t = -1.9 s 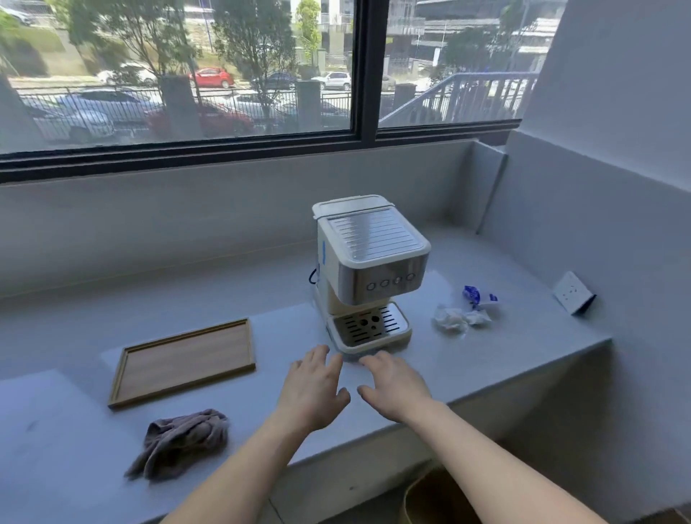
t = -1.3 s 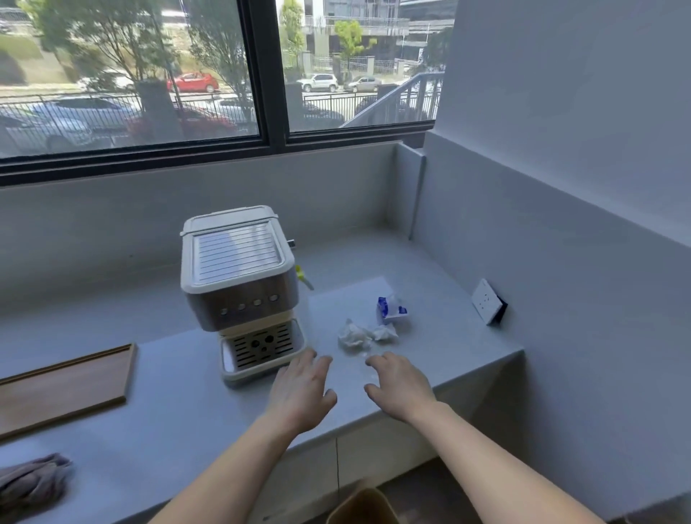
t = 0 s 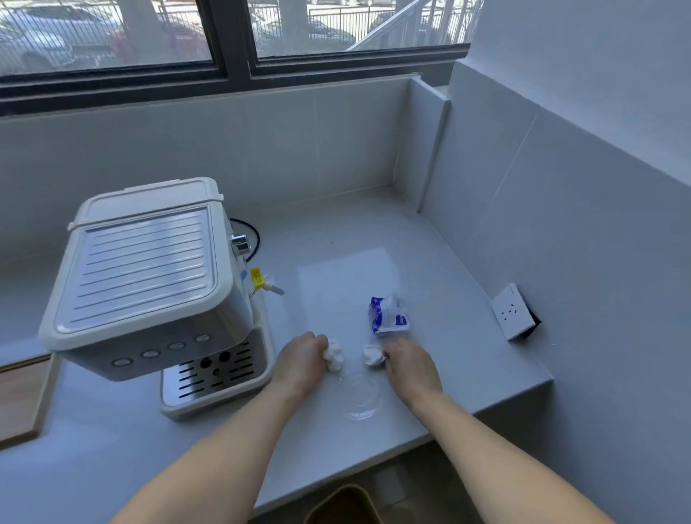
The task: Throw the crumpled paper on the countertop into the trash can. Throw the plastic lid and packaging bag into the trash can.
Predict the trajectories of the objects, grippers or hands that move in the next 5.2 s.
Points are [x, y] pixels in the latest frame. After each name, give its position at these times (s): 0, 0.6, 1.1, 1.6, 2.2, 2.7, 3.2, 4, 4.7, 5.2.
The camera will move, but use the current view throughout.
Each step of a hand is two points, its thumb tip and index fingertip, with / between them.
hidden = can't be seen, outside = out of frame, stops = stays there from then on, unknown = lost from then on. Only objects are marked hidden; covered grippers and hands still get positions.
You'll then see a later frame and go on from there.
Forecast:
larger crumpled white paper: [334, 355] [325, 380] [332, 446] outside outside [343, 517] stops
smaller crumpled white paper: [374, 354] [382, 392] [402, 476] outside outside outside outside hidden hidden hidden
left hand: [318, 356]/[319, 355] [316, 402]/[319, 395] [335, 495]/[335, 477] outside outside outside outside [327, 508]/[330, 470] [389, 411]/[357, 357] [371, 406]/[354, 363]
right hand: [396, 357]/[388, 359] [402, 388]/[397, 391] [417, 471]/[415, 472] outside outside outside outside [393, 473]/[385, 461] [393, 331]/[390, 305] [400, 328]/[390, 313]

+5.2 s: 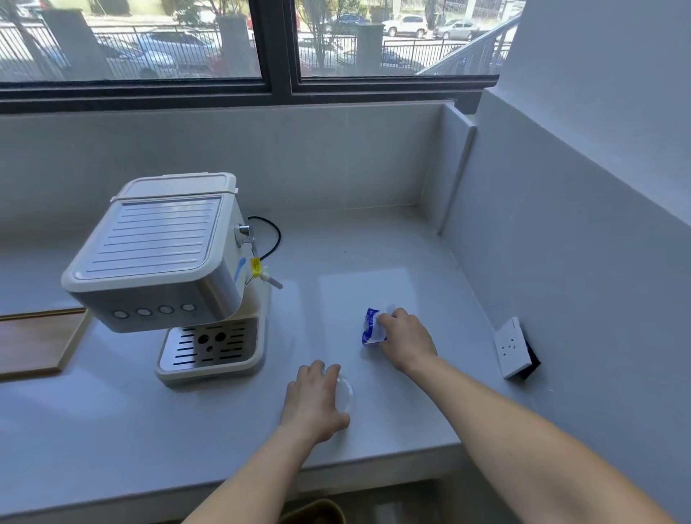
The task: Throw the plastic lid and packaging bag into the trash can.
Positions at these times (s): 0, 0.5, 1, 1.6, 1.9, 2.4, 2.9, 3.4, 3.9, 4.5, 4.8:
clear plastic lid: [341, 394] [330, 377] [291, 411] outside outside outside outside outside hidden hidden hidden
blue and white packaging bag: [375, 326] [376, 328] [365, 368] [358, 476] [354, 523] outside outside outside outside stops
left hand: [343, 411]/[337, 367] [335, 393]/[322, 349] [287, 440]/[286, 383] outside/[275, 496] outside outside outside outside outside outside outside
right hand: [390, 342]/[383, 326] [392, 329]/[384, 322] [366, 388]/[361, 375] outside/[355, 504] outside outside outside outside outside outside outside

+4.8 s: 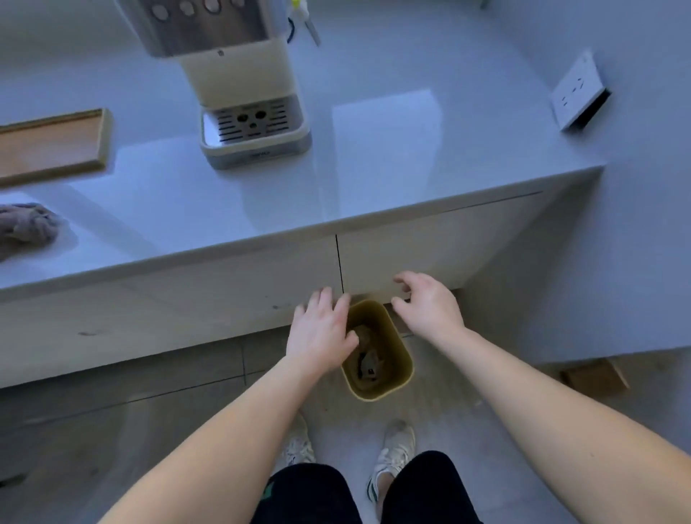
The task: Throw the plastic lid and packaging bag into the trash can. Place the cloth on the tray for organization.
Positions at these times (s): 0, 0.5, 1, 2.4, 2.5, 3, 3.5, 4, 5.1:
gray-brown cloth: [26, 228] [26, 228] [26, 228] [22, 232] [30, 233] [47, 241] [34, 206] [33, 141] [47, 154]
left hand: [354, 328]/[346, 291] [307, 272]/[284, 222] [207, 254]/[168, 197] outside outside outside outside outside outside
right hand: [393, 296]/[395, 275] [368, 254]/[367, 210] [289, 227]/[283, 176] [18, 238]/outside [35, 237]/outside [23, 227]/outside outside [1, 117]/outside [17, 132]/[15, 115]

